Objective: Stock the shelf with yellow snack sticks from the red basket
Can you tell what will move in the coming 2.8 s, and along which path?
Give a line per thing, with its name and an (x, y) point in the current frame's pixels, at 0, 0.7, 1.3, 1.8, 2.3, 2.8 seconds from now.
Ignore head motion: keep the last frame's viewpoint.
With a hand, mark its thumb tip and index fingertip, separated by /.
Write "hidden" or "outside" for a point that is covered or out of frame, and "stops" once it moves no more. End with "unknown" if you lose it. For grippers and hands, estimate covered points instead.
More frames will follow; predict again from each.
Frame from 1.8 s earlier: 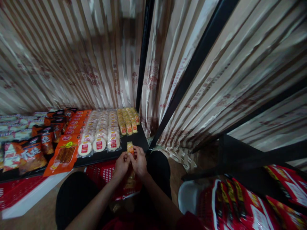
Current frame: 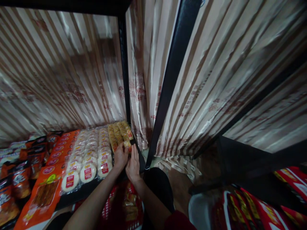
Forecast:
yellow wrapped snack stick: (127, 146) (132, 139) (131, 136) stops
left hand: (126, 147)/(126, 143) (131, 140)/(131, 136) (129, 136)/(128, 135) (131, 137)/(131, 135) (131, 141)/(133, 137) (130, 147)/(132, 142)
right hand: (131, 159)/(133, 146) (132, 155)/(134, 143) (133, 151)/(132, 140) (131, 151)/(131, 140) stops

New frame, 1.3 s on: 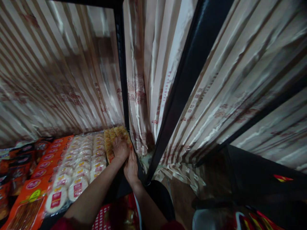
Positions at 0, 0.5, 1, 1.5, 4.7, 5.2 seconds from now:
left hand: (127, 144)/(126, 143) (128, 146)/(128, 143) (129, 150)/(131, 145) (127, 158)/(130, 151) unknown

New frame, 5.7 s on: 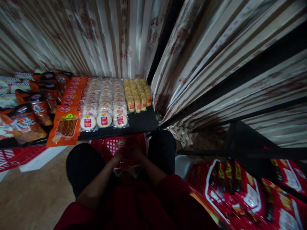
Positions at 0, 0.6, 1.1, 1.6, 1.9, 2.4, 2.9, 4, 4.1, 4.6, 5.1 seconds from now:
yellow wrapped snack stick: (122, 143) (125, 149) (127, 148) (133, 142) (134, 137) (137, 121) (143, 115) (147, 106) stops
left hand: (127, 155)/(129, 154) (124, 151)/(125, 151) (130, 150)/(129, 150) (136, 148)/(134, 146) (140, 144)/(137, 142) (141, 127)/(140, 126) (145, 120)/(145, 120) (151, 111)/(153, 108) (151, 111)/(153, 108) (149, 110)/(149, 107) (148, 110)/(149, 108)
right hand: (129, 150)/(128, 151) (129, 146)/(128, 150) (132, 143)/(129, 145) (138, 137)/(134, 137) (140, 133)/(137, 131) (147, 129)/(146, 122) (147, 126)/(150, 116) (152, 112)/(152, 107) (152, 112)/(152, 107) (150, 112)/(150, 105) (149, 111)/(150, 103)

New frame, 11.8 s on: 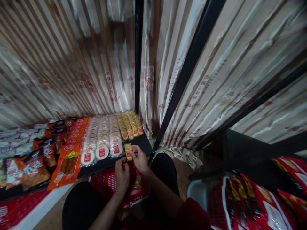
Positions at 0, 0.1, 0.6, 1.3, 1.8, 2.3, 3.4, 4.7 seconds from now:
yellow wrapped snack stick: (129, 152) (128, 149) (127, 141) (127, 138) stops
left hand: (125, 164)/(126, 160) (126, 162)/(126, 157) (128, 153)/(129, 147) (128, 145)/(127, 142) (129, 145)/(128, 141) (128, 146)/(129, 142) (129, 162)/(132, 161) unknown
right hand: (131, 152)/(130, 149) (132, 149)/(130, 146) (131, 143)/(129, 140) (132, 146)/(129, 137) (133, 146)/(129, 136) (132, 146)/(128, 137) (131, 160)/(126, 158) unknown

